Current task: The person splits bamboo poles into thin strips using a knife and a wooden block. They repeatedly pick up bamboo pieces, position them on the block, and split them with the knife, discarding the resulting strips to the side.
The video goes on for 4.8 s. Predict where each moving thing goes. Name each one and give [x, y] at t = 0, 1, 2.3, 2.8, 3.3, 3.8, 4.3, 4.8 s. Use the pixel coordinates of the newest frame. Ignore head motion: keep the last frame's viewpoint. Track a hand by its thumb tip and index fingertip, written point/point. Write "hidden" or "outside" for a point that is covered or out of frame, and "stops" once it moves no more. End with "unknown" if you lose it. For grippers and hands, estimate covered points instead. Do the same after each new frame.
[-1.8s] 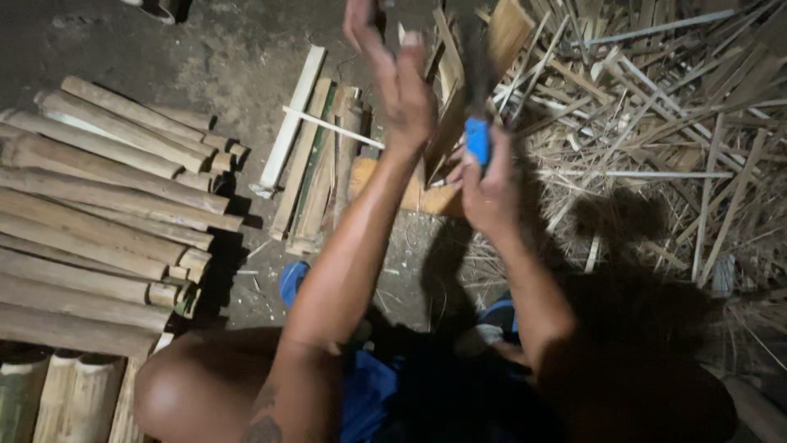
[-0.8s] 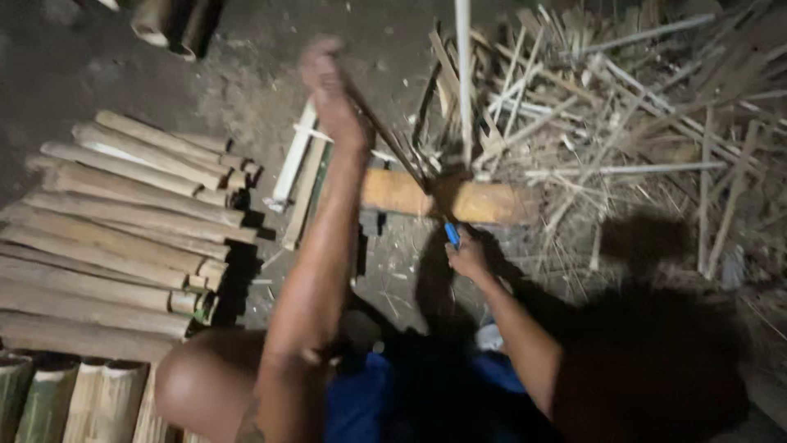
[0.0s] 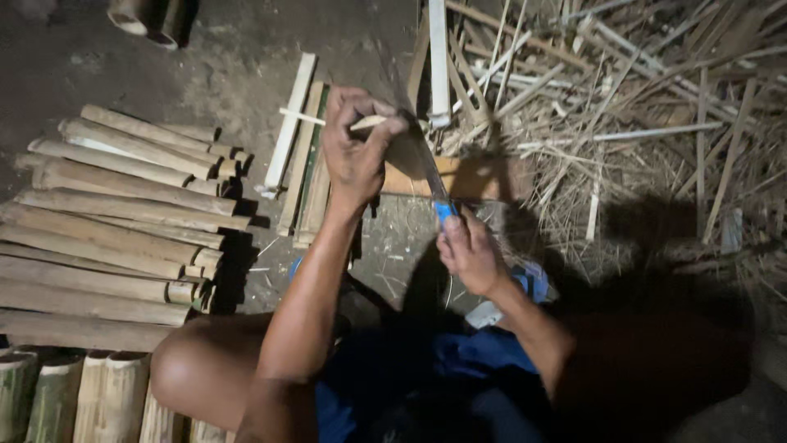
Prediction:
knife with blue handle: [419, 145] [390, 144] [398, 153] [423, 180] [398, 154] [446, 195] [439, 194] [439, 194]
bamboo slat with dark stain: [396, 145] [359, 141] [371, 140] [372, 137] [360, 127] [353, 111] [382, 60] [377, 120]
left hand: [396, 121]/[385, 116] [318, 92]/[320, 87] [383, 116]/[358, 103] [374, 109]/[343, 93] [350, 87]/[329, 92] [364, 108]/[324, 100] [355, 78]/[355, 65] [374, 103]/[361, 90]
right hand: [443, 212]/[436, 228] [415, 202]/[418, 201] [422, 209]/[421, 224] [436, 213]/[440, 224] [413, 195]/[415, 202] [452, 224]/[452, 239] [448, 224]/[447, 242] [446, 224]/[445, 234]

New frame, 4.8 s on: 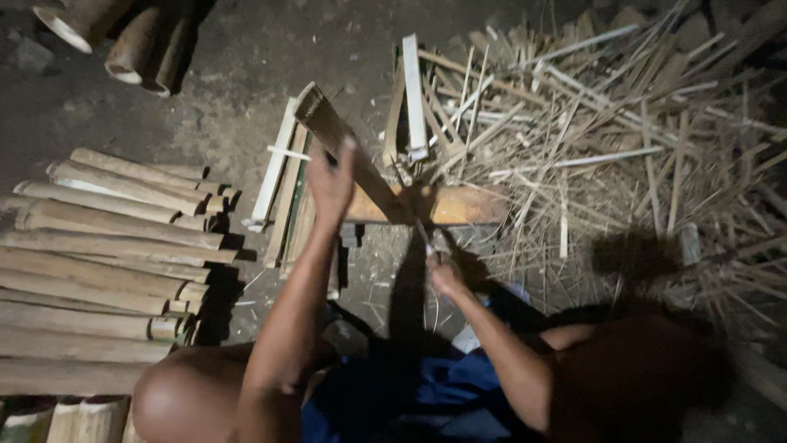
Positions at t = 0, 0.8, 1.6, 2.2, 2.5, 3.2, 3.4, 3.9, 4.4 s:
knife with blue handle: [418, 221] [383, 200] [397, 209] [401, 203] [393, 203] [341, 202] [309, 229] [294, 235] [316, 209]
bamboo slat with dark stain: [350, 154] [335, 171] [342, 175] [346, 162] [335, 156] [217, 157] [183, 211] [122, 239] [122, 239]
left hand: [348, 140]/[336, 128] [303, 150]/[301, 145] [344, 150]/[309, 122] [345, 130]/[313, 127] [328, 130]/[280, 127] [293, 207]/[271, 213] [275, 241]/[253, 255] [234, 244]/[213, 247] [279, 201]/[275, 201]
right hand: [426, 249]/[426, 260] [416, 245]/[419, 250] [419, 245]/[419, 265] [420, 238]/[421, 252] [408, 238]/[409, 244] [369, 234]/[374, 250] [339, 251]/[348, 267] [323, 261]/[336, 273] [337, 246]/[346, 251]

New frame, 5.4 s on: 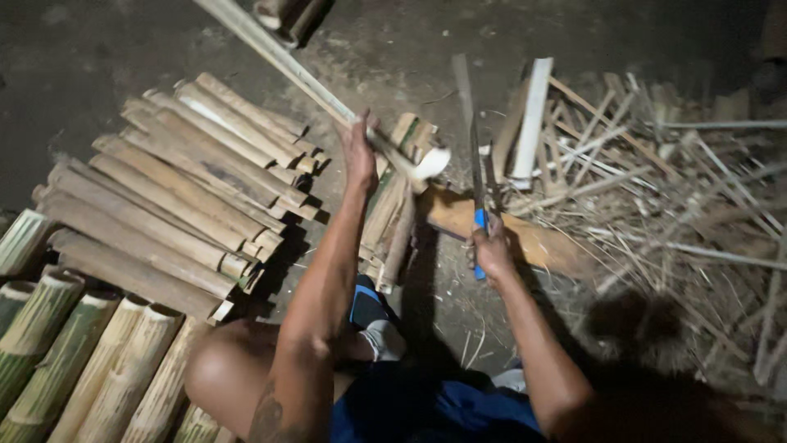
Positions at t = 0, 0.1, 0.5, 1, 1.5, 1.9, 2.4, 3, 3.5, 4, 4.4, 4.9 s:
knife with blue handle: [476, 178] [499, 196] [554, 187] [583, 188] [579, 190] [570, 186] [572, 179] [537, 155] [498, 187] [487, 207] [492, 233] [473, 236]
pale curved bamboo slat: [314, 86] [322, 84] [441, 121] [536, 212] [545, 229] [549, 220] [537, 210] [544, 184] [538, 169] [593, 178] [603, 177] [457, 152]
left hand: [364, 123]/[356, 111] [379, 123]/[367, 109] [463, 145]/[434, 118] [528, 235]/[534, 185] [536, 249]/[550, 201] [545, 245]/[549, 200] [526, 232]/[513, 170] [541, 72]/[495, 71] [497, 119]/[469, 116] [473, 155]/[463, 154] [525, 138]/[522, 116] [418, 103]/[435, 78]
right hand: [477, 227]/[485, 214] [495, 232]/[501, 220] [540, 262]/[549, 241] [574, 285]/[583, 244] [571, 295]/[579, 259] [585, 288]/[602, 272] [590, 268]/[609, 240] [570, 229]/[580, 212] [535, 232]/[541, 207] [516, 252]/[520, 235] [491, 258]/[497, 249] [461, 270]/[474, 260]

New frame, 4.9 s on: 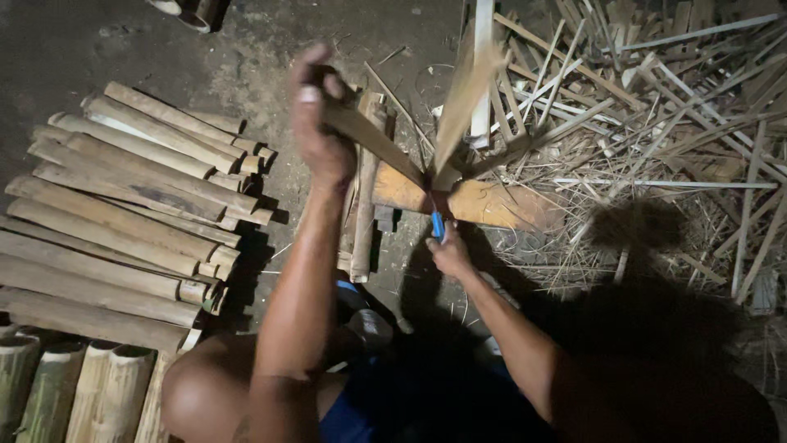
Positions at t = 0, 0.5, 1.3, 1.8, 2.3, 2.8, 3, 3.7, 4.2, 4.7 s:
knife with blue handle: [434, 203] [444, 188] [451, 147] [509, 188] [428, 181] [450, 201] [419, 189] [422, 192] [432, 191] [446, 209]
pale curved bamboo slat: [369, 138] [413, 132] [417, 133] [387, 148] [412, 197] [403, 184] [396, 185] [402, 182] [405, 181] [409, 168]
long cream inner bamboo strip: [467, 111] [483, 106] [542, 126] [614, 148] stops
left hand: [305, 92]/[322, 54] [412, 84]/[370, 35] [413, 97]/[384, 45] [361, 87]/[345, 54] [420, 177]/[407, 169] [389, 151]/[383, 147] [373, 148]/[372, 142] [410, 168]/[394, 147] [397, 141]/[377, 139] [381, 117]/[365, 118]
right hand: [429, 241]/[440, 227] [450, 216]/[466, 197] [455, 223]/[463, 213] [508, 237]/[519, 221] [463, 273]/[451, 275] [460, 247]/[459, 260] [443, 247]/[439, 256] [450, 258]/[443, 274] [454, 246]/[446, 258] [447, 234]/[446, 245]

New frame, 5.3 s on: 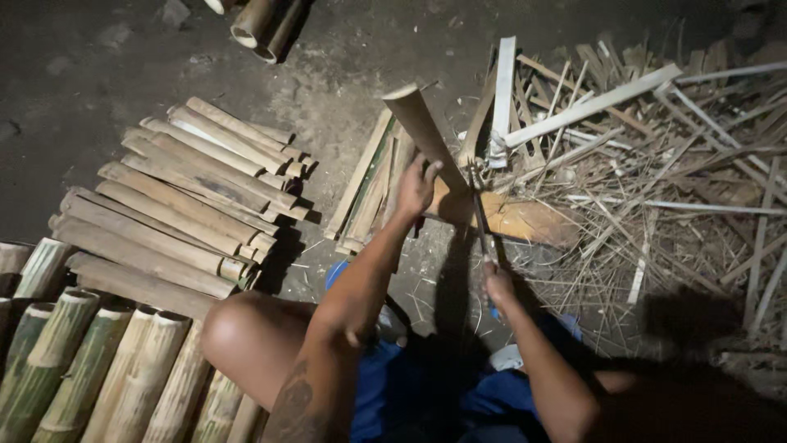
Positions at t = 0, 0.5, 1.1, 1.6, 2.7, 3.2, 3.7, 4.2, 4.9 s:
knife with blue handle: [481, 224] [477, 234] [445, 198] [468, 219] [472, 225] [470, 211] [414, 189] [355, 202] [386, 191]
pale curved bamboo slat: [428, 138] [445, 137] [426, 167] [416, 180] [436, 153] [407, 147] [309, 119] [197, 175] [189, 185]
tan curved bamboo slat: [358, 172] [358, 172] [358, 172] [358, 172] [358, 172] [358, 172] [358, 172] [358, 172] [266, 114]
left hand: [440, 155]/[431, 140] [453, 170]/[449, 150] [397, 124]/[408, 118] [376, 137]/[392, 137] [432, 122]/[407, 105] [395, 114]/[350, 109] [357, 160]/[324, 158] [273, 195]/[246, 210] [347, 217]/[337, 211]
right hand: [486, 253]/[482, 278] [484, 261]/[476, 276] [463, 248]/[457, 255] [481, 259]/[478, 271] [476, 243]/[475, 262] [471, 238]/[469, 259] [438, 226]/[438, 246] [387, 232]/[395, 250] [404, 232]/[411, 239]

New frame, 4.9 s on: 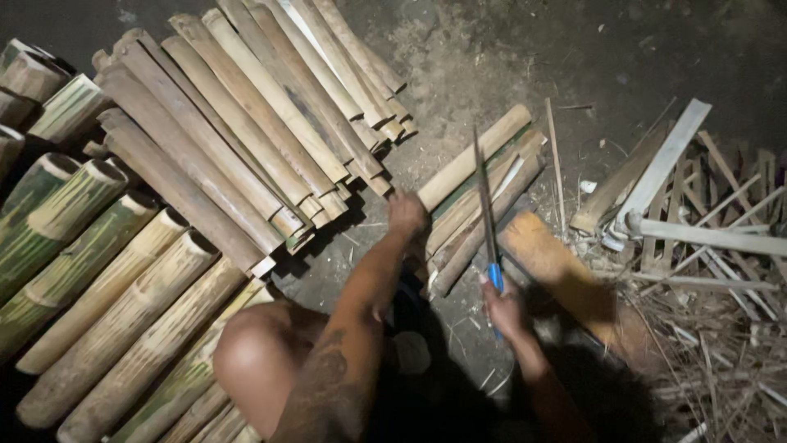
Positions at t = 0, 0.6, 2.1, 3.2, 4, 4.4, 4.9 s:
knife with blue handle: [486, 221] [621, 270] outside outside [695, 284] [603, 271] [567, 275]
tan curved bamboo slat: [473, 158] [586, 244] outside outside outside [776, 289] [695, 226]
left hand: [419, 209]/[412, 197] [545, 189]/[531, 144] [722, 432]/[761, 364] outside outside/[741, 134] [649, 199]/[641, 175] [688, 219]/[713, 163]
right hand: [481, 277]/[485, 288] [577, 340]/[579, 329] outside outside [688, 379]/[691, 379] [614, 330]/[629, 309] [562, 312]/[576, 302]

